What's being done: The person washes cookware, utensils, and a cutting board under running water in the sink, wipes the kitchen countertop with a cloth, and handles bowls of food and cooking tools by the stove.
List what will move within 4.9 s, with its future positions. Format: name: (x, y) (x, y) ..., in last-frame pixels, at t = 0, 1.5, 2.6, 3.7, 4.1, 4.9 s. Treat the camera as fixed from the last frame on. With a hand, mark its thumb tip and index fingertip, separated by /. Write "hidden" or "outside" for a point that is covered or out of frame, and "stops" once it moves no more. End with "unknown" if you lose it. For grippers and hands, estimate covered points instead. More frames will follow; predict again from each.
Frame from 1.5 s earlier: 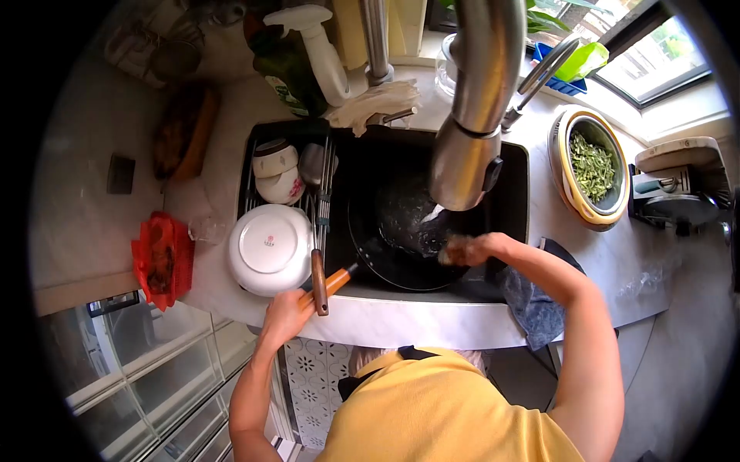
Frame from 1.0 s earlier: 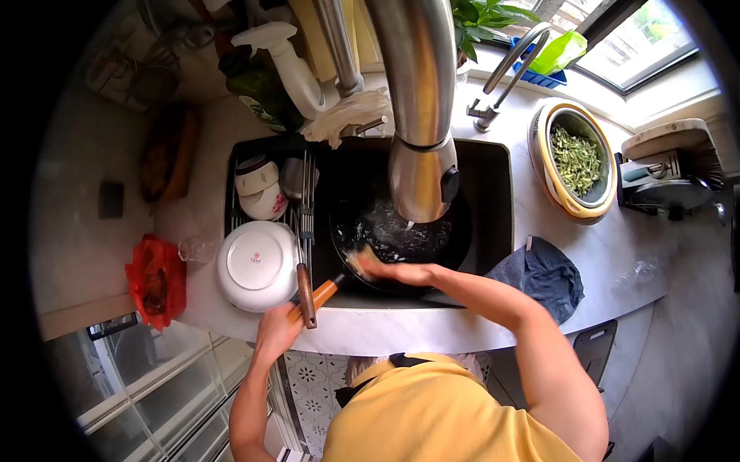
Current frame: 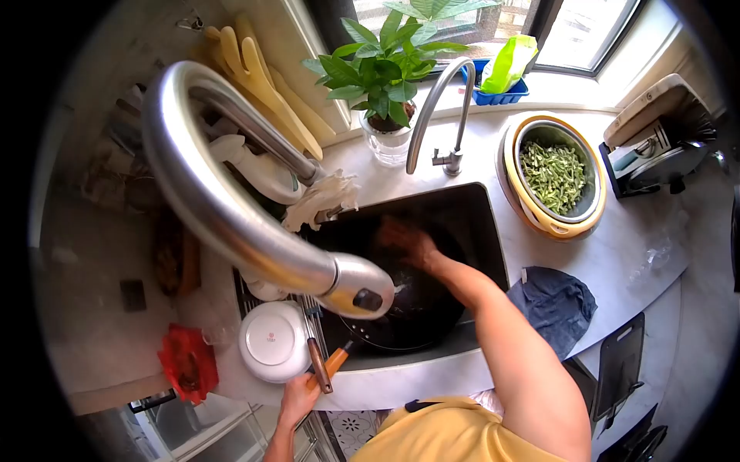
black wok with orange wooden handle: (399, 289) (413, 325) (390, 348) (348, 374) (313, 399) (344, 415)
yellow-brown dish sponge: (391, 233) (390, 238) (413, 282) (421, 280) (441, 295) (441, 295)
left hand: (321, 383)/(314, 383) (388, 407)/(384, 406) (365, 458)/(372, 446) outside outside outside
right hand: (394, 265)/(378, 241) (399, 253)/(400, 234) (411, 297)/(406, 280) (432, 297)/(430, 288) (347, 231)/(344, 219) (462, 278)/(451, 269)

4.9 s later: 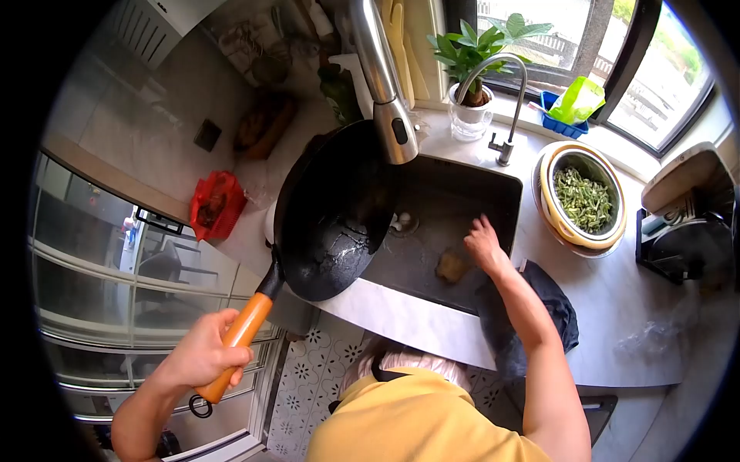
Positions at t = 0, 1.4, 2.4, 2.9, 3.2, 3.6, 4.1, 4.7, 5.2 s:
black wok with orange wooden handle: (333, 214) (309, 215) (181, 176) (265, 450) outside outside outside hidden hidden
metal spatula with wooden handle: hidden hidden (288, 223) (307, 424) outside outside outside hidden hidden
left hand: (252, 355)/(252, 333) (227, 350)/(234, 335) (149, 283)/(162, 271) unknown
right hand: (474, 252)/(468, 240) (492, 296)/(498, 298) (283, 258)/(287, 253) unknown

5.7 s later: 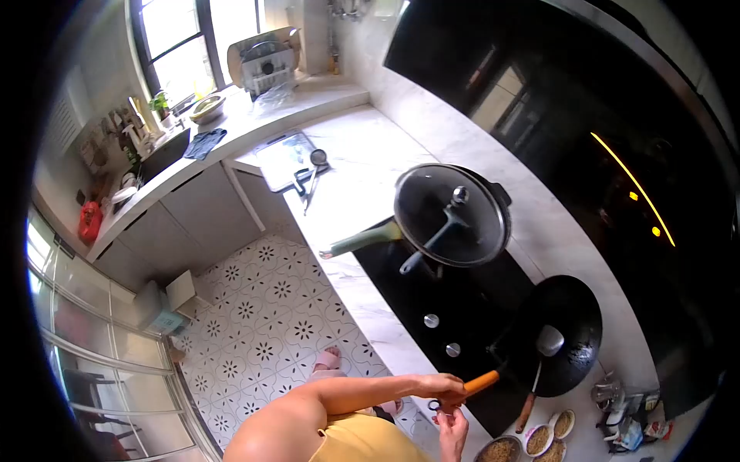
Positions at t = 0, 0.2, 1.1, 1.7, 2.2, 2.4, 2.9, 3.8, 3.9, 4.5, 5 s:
gray cutting board with beige reverse side: (286, 161) (286, 161) (286, 161) (286, 161) (284, 159) (280, 154) (233, 136) (160, 168) (158, 168) (161, 159) (173, 178)
cleaver with black handle: (294, 176) (294, 176) (294, 176) (295, 171) (303, 179) (313, 174) (302, 138) (173, 160) (172, 163) (167, 172) (157, 185)
left hand: (465, 390)/(467, 394) (423, 390)/(430, 386) (231, 226)/(237, 227) (269, 181)/(272, 186) (272, 170)/(275, 177) (267, 162)/(272, 167) (218, 148)/(223, 152) (158, 170)/(160, 170) (157, 169)/(160, 170) (154, 159)/(155, 167) (148, 168)/(148, 169)
right hand: (438, 414)/(440, 409) (409, 404)/(411, 399) (281, 213)/(286, 211) (288, 183)/(293, 178) (295, 181)/(301, 176) (302, 177)/(308, 172) (280, 155)/(279, 152) (167, 148)/(167, 145) (166, 151)/(167, 147) (160, 159)/(162, 155) (184, 161)/(188, 164)

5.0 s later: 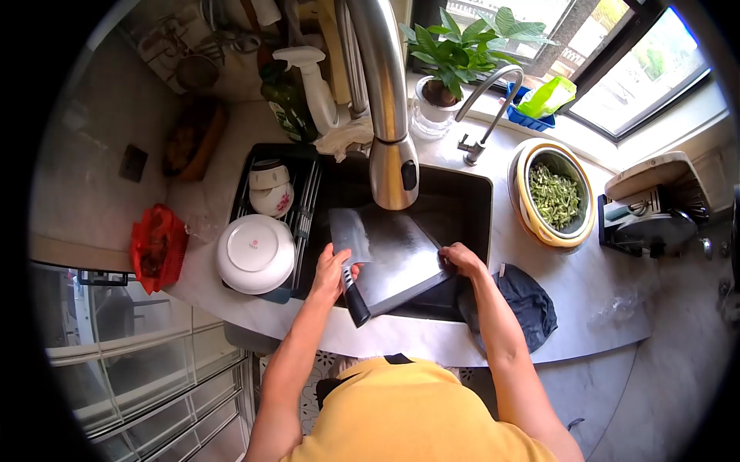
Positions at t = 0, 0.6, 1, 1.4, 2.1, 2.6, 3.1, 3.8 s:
yellow-brown dish sponge: hidden (419, 267) hidden hidden hidden hidden (405, 231) (437, 207)
gray cutting board with beige reverse side: (395, 256) (359, 249) stops
cleaver with black handle: (349, 248) (360, 248) (356, 240) (371, 243) (392, 264) (371, 255) (390, 242) (409, 232)
left hand: (350, 249)/(350, 246) (360, 252)/(357, 247) (356, 243)/(346, 236) (367, 242)/(353, 238) (400, 246)/(398, 233) (378, 259)/(381, 247) (386, 214)/(398, 234) (396, 255)/(395, 254)
right hand: (439, 250)/(441, 254) (425, 268)/(427, 256) (417, 203)/(421, 189) (383, 161)/(382, 143) (398, 238)/(388, 221) (390, 249)/(380, 230) (407, 235)/(402, 215) (437, 208)/(439, 200)

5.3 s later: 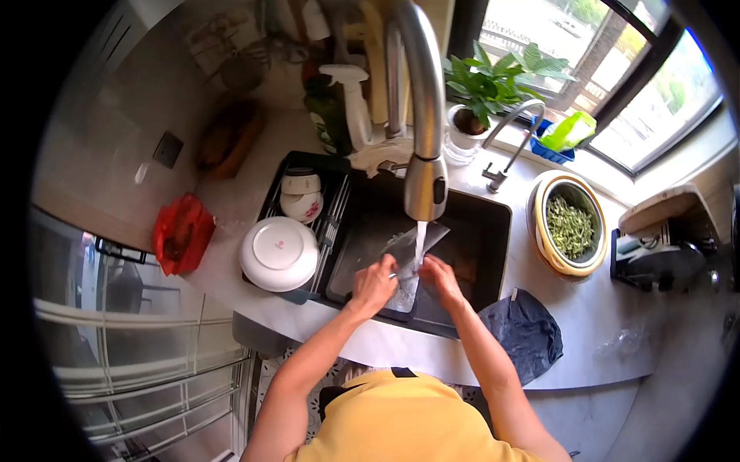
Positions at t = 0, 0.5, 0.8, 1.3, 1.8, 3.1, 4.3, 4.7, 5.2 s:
yellow-brown dish sponge: (461, 266) (461, 266) (461, 266) (461, 266) hidden hidden hidden (458, 269) (394, 278)
gray cutting board with beige reverse side: (376, 260) (376, 260) (381, 264) (390, 268) (410, 283) (432, 256) (393, 275) (387, 261) (389, 267)
cleaver with black handle: (409, 248) (445, 262) (485, 282) (535, 308) stops
left hand: (396, 279)/(392, 266) (416, 244)/(422, 252) (366, 246)/(346, 241) (366, 255)/(351, 261) (366, 268)/(361, 281) (457, 249)/(455, 224) (359, 274)/(356, 273) (359, 268)/(355, 261) (364, 279)/(370, 275)
right hand: (425, 264)/(427, 256) (440, 282)/(438, 276) (492, 329)/(488, 300) (531, 346)/(538, 326) (463, 280)/(442, 277) (433, 291)/(437, 284) (444, 269)/(441, 269) (455, 272)/(456, 258) (399, 284)/(386, 268)

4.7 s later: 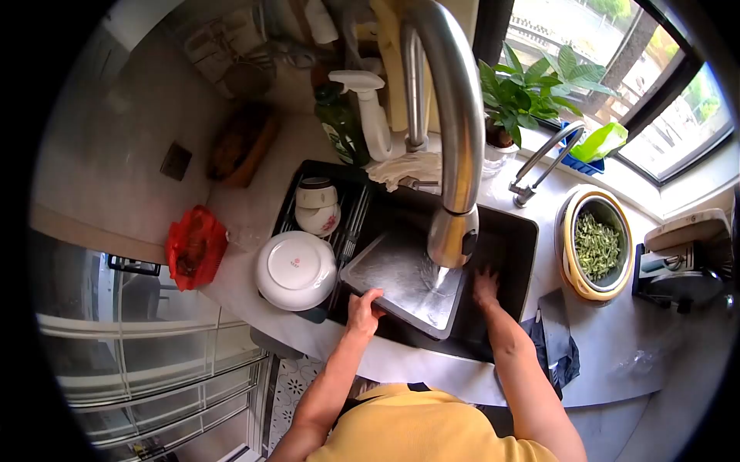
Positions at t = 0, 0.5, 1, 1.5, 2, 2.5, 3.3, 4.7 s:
yellow-brown dish sponge: (480, 281) (415, 301) (398, 289) (428, 275) (452, 255) hidden hidden hidden
gray cutting board with beige reverse side: (407, 278) (410, 285) (434, 316) (419, 321) (405, 300) (401, 317) (408, 327) hidden
left hand: (378, 291)/(374, 282) (383, 301)/(389, 296) (394, 321)/(400, 313) (374, 323)/(382, 311) (368, 319)/(370, 304) (361, 332)/(364, 321) (334, 324)/(347, 313) (623, 343)/(621, 324)
right hand: (477, 285)/(478, 269) (419, 308)/(406, 291) (402, 298)/(393, 273) (428, 279)/(419, 259) (449, 257)/(450, 250) (425, 175)/(422, 170) (475, 332)/(479, 296) unknown

